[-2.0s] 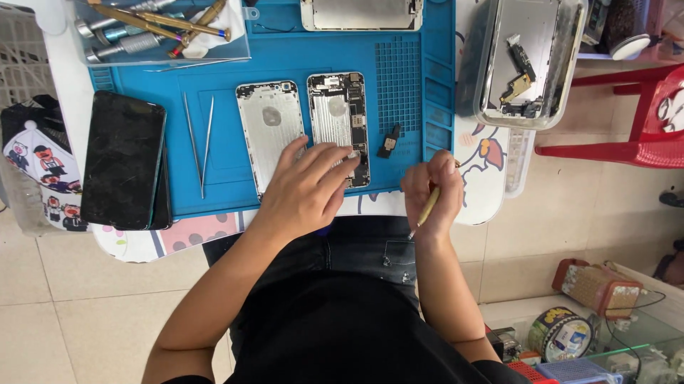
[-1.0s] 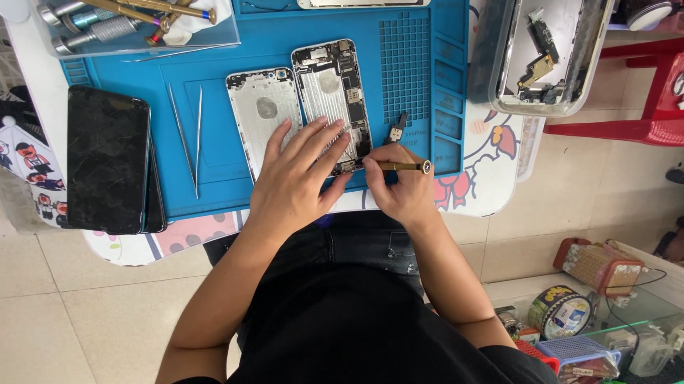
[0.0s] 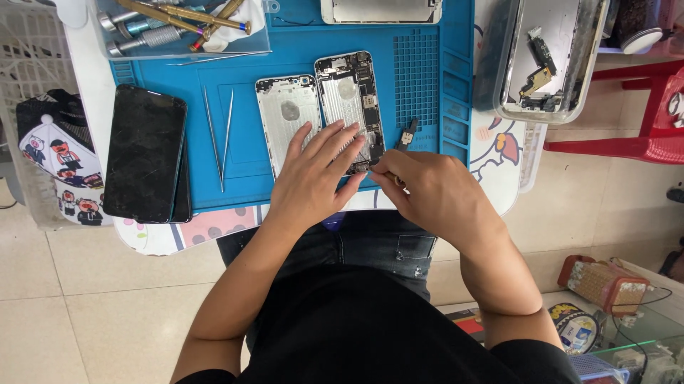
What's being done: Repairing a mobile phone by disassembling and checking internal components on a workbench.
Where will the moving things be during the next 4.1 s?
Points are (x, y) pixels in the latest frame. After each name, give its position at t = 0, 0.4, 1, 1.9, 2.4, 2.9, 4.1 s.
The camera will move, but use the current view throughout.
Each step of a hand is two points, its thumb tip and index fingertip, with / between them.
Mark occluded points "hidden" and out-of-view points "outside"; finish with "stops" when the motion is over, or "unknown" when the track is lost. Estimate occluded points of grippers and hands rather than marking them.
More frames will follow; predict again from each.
gold precision screwdriver: (393, 178) hidden hidden hidden hidden hidden (432, 161)
left hand: (363, 176)/(360, 140) (361, 177)/(361, 139) (363, 177)/(360, 140) (363, 176)/(361, 138) (362, 177)/(358, 145) (365, 176)/(362, 139) (364, 177)/(364, 163)
right hand: (375, 178)/(387, 169) (357, 174)/(386, 173) (376, 170)/(406, 168) (376, 173)/(374, 149) (373, 171)/(374, 143) (383, 172)/(388, 163) (419, 161)/(421, 158)

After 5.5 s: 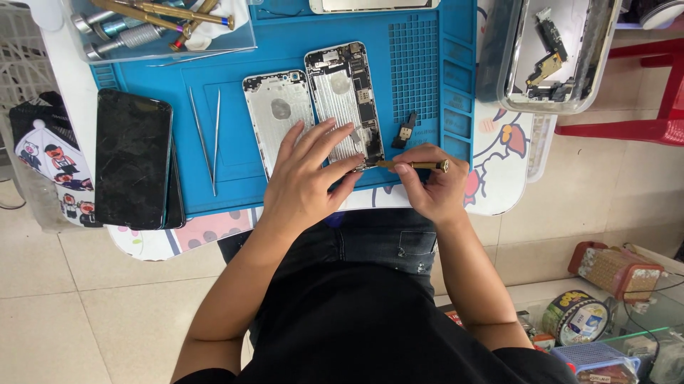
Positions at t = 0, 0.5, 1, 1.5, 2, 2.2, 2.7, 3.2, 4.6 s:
gold precision screwdriver: (410, 165) (412, 166) (410, 174) (405, 185) (381, 193) (367, 204) (389, 191) (393, 164) (387, 176)
left hand: (361, 178)/(358, 165) (360, 178)/(357, 166) (360, 184)/(360, 174) (326, 189)/(319, 193) (268, 193)/(259, 195) (268, 193)/(261, 195) (271, 203)/(267, 191) (352, 189)/(343, 163) (350, 188)/(343, 162)
right hand: (397, 161)/(404, 160) (401, 160)/(404, 159) (396, 173)/(403, 168) (390, 183)/(396, 177) (364, 193)/(370, 186) (351, 202)/(361, 195) (373, 192)/(374, 184) (384, 160)/(385, 160) (365, 175)/(370, 169)

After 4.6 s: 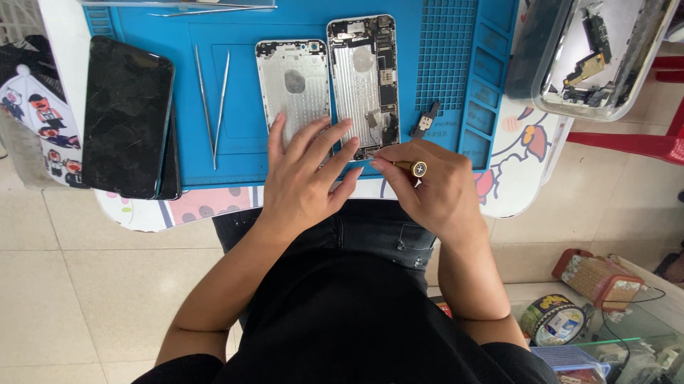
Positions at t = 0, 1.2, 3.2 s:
right hand: (377, 161)/(384, 156) (371, 158)/(410, 171) (348, 130)/(375, 129)

